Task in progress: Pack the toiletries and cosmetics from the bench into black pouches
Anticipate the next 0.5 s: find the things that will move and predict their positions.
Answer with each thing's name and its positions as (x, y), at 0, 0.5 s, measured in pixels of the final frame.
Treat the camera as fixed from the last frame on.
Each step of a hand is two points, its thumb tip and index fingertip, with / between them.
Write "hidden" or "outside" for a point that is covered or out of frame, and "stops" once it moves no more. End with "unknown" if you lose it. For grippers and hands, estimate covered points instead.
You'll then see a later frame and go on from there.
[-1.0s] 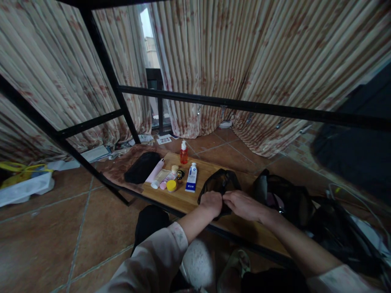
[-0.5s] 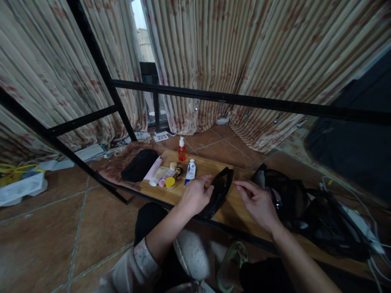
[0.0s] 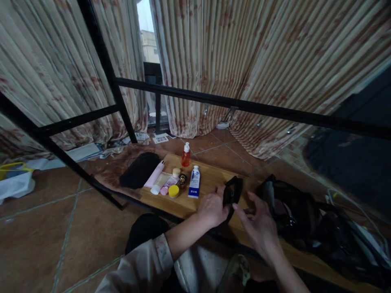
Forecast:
left hand: (228, 206)/(224, 187) (215, 195)/(219, 178)
right hand: (238, 206)/(247, 194) (249, 201)/(246, 189)

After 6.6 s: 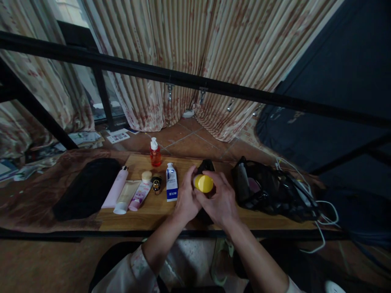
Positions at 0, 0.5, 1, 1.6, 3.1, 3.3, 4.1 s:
small black mesh pouch: (206, 171) (206, 171) (206, 171) (206, 171) (209, 187) (210, 187) (204, 186)
small jar with yellow lid: (203, 184) (199, 182) (197, 183) (198, 184) (200, 174) (199, 174) (196, 173)
left hand: (204, 191)/(197, 168) (201, 189)/(198, 172) (200, 188)/(192, 174) (197, 190)/(192, 176) (196, 191)/(195, 174) (195, 191)/(194, 174) (197, 185)/(193, 173)
right hand: (200, 190)/(201, 173) (200, 189)/(203, 167) (195, 191)/(197, 173) (197, 193)/(198, 172) (198, 180)/(198, 178) unknown

